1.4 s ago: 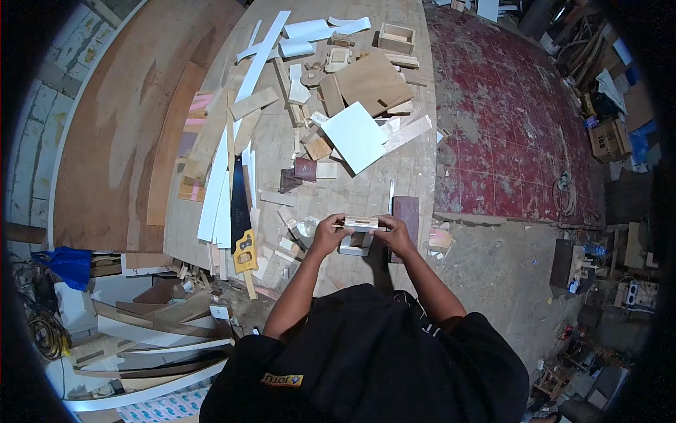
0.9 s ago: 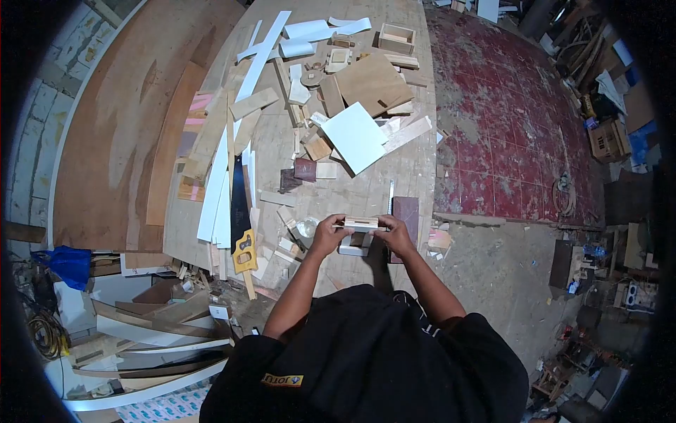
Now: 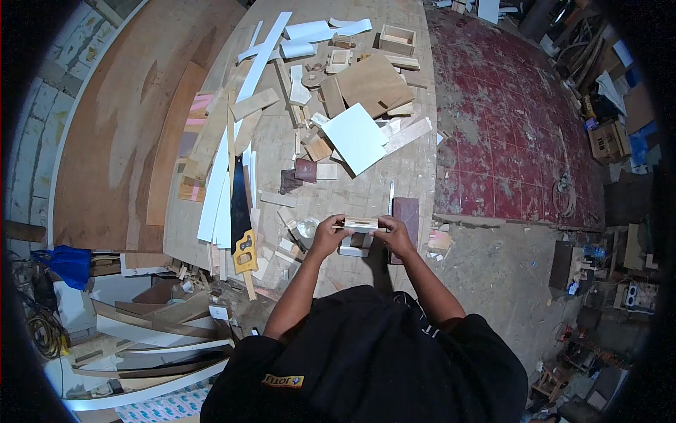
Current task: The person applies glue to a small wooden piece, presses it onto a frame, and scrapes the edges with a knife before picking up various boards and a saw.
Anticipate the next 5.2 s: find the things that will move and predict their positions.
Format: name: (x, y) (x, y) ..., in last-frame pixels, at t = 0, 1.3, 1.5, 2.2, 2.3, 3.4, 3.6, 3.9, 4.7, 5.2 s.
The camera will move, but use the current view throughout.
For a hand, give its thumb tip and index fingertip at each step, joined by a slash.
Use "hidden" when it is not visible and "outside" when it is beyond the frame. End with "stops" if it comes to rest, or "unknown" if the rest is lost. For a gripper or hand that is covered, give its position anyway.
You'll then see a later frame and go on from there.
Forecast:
small wooden frame with white strips: (358, 236) (366, 240) (367, 242) (365, 239) (365, 242) (370, 217) (370, 215) (371, 210) (368, 227) (366, 219)
left hand: (353, 231)/(347, 219) (354, 218)/(355, 226) (353, 220)/(356, 227) (353, 224)/(362, 234) (354, 224)/(363, 233) (351, 230)/(353, 207) (354, 229)/(354, 206) (360, 222)/(355, 201) (355, 211)/(358, 207) (352, 210)/(353, 199)
right hand: (372, 234)/(373, 221) (372, 218)/(373, 221) (371, 220)/(370, 227) (370, 226)/(369, 234) (370, 225)/(370, 232) (388, 225)/(387, 203) (386, 223)/(388, 202) (385, 220)/(387, 202) (382, 210)/(381, 209) (382, 211)/(384, 200)

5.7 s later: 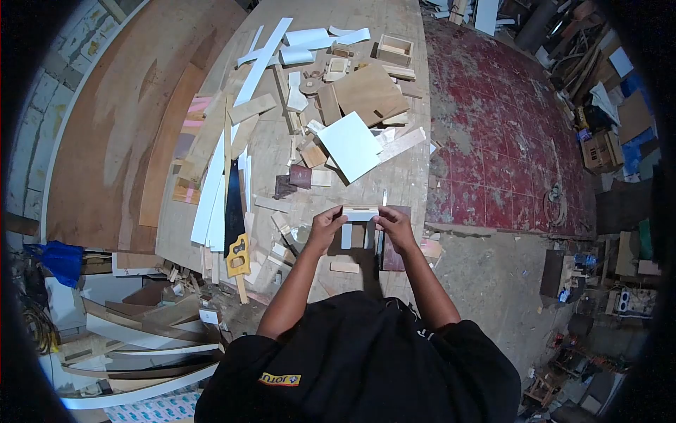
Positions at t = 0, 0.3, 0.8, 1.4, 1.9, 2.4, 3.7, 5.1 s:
small flat wooden piece: (344, 266) (344, 266) (344, 266) (349, 275) (300, 292) (274, 305) (299, 310) (315, 308)
thin glue applicator stick: hidden hidden hidden hidden hidden (302, 232) (331, 258) (343, 253)
left hand: (346, 216)/(348, 208) (345, 215)/(347, 208) (344, 214)/(332, 203) (344, 278)/(344, 267) (310, 288)/(300, 281) (285, 299)/(274, 292) (295, 291)/(306, 279) (314, 292)/(321, 280)
right hand: (375, 218)/(377, 208) (373, 217)/(374, 210) (369, 215)/(373, 213) (383, 248)/(381, 253) (334, 269)/(337, 268) (304, 233)/(304, 227) (349, 262)/(346, 258) (365, 247)/(363, 248)

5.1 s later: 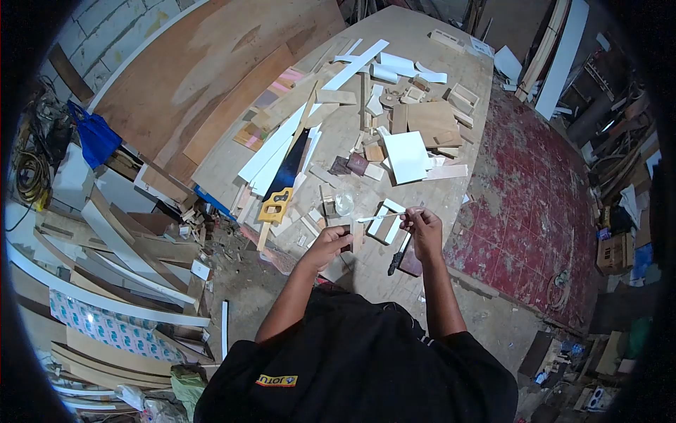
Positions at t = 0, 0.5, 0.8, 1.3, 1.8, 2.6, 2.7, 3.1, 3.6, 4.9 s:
small flat wooden piece: (356, 237) (354, 229) (346, 217) (346, 216) (346, 215) (304, 226) (298, 230) (274, 246) (266, 239) (339, 224)
thin glue applicator stick: (387, 216) (389, 215) (387, 223) (383, 224) (384, 226) (354, 194) (348, 197) (348, 200) (348, 200) hidden
small metal knife blade: hidden hidden hidden hidden hidden hidden hidden hidden (345, 260) (373, 232)
left hand: (351, 237)/(358, 232) (349, 232)/(358, 224) (341, 222)/(350, 211) unknown
right hand: (411, 209)/(407, 211) (416, 209)/(411, 210) (409, 214)/(407, 216) (404, 214)/(402, 217) (404, 215)/(401, 218) (363, 190)/(364, 189) (354, 194)/(354, 190) (338, 228)/(340, 225) (340, 269)/(350, 262) (375, 241)/(375, 237)

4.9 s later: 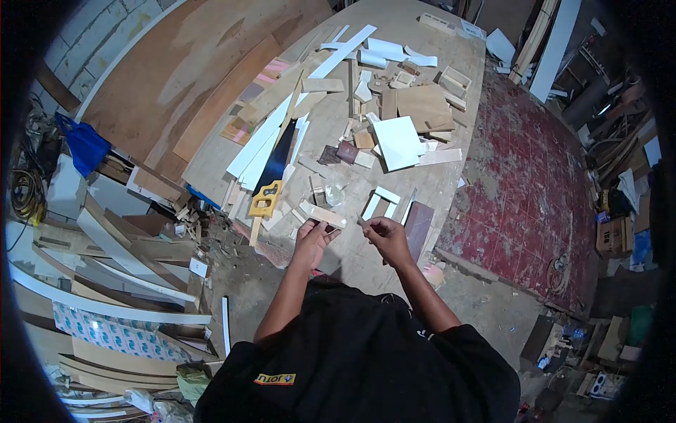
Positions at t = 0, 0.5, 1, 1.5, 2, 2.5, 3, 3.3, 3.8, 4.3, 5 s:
small flat wooden piece: (327, 217) (330, 207) (328, 202) (328, 202) (326, 202) (331, 204) (332, 205) (335, 208) (340, 211) stops
small metal knife blade: (362, 223) (360, 215) (354, 220) (355, 213) (346, 219) (354, 213) (344, 221) (365, 212) (350, 222) stops
left hand: (324, 223)/(329, 214) (326, 210)/(330, 203) (324, 206)/(330, 197) (325, 206)/(330, 198) (321, 206)/(327, 199) (326, 208)/(332, 199) (326, 209)/(331, 201) (322, 206)/(334, 202) (328, 209)/(341, 208) stops
right hand: (365, 232)/(365, 229) (370, 223)/(369, 214) (365, 229)/(362, 222) (365, 222)/(363, 214) (359, 232)/(357, 225) (365, 223)/(363, 216) (358, 234)/(356, 228) (376, 219)/(374, 212) (366, 228)/(362, 221) stops

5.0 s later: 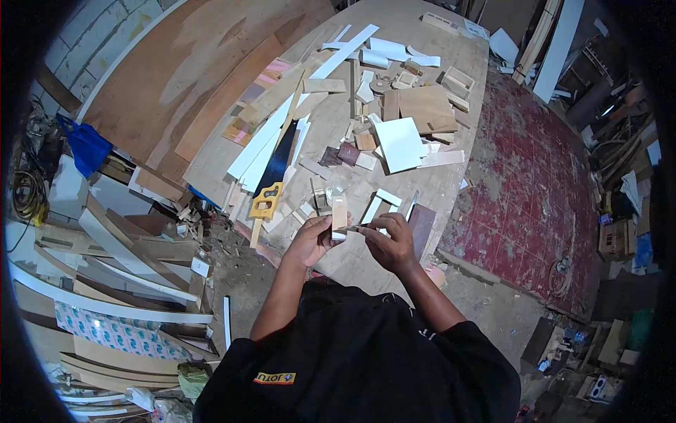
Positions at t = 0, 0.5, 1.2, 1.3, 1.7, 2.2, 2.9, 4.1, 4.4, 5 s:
small metal knife blade: (351, 228) (352, 230) (351, 230) (350, 228) (352, 229) (347, 231) (359, 224) (358, 225) (361, 222) (365, 219)
left hand: (329, 216)/(343, 213) (329, 215)/(344, 213) (321, 212)/(336, 210) (325, 213)/(339, 210) (325, 208)/(341, 206) (329, 208)/(345, 209) (329, 211)/(340, 208) (325, 211)/(334, 204) (328, 213)/(336, 207) (329, 213)/(334, 202)

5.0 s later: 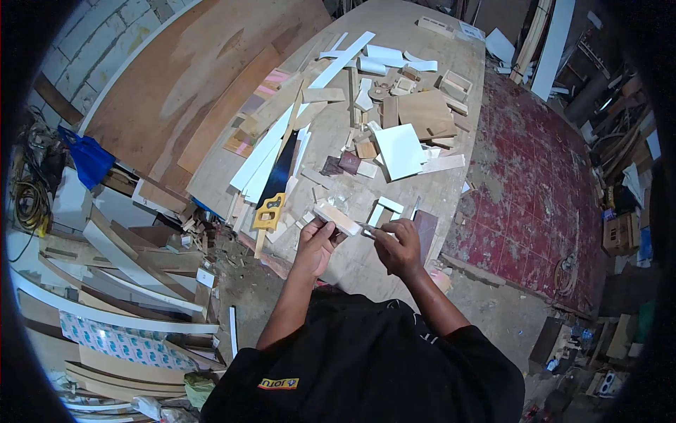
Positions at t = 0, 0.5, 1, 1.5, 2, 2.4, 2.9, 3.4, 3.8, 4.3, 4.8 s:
right hand: (380, 239)/(374, 233) (378, 241)/(375, 236) (378, 237)/(374, 229) (384, 229)/(380, 222) (385, 229)/(382, 222) (380, 237)/(378, 231) (374, 237)/(375, 230) (373, 230)/(377, 225) (375, 234)/(378, 226) (375, 242)/(375, 235) (374, 240)/(375, 231)

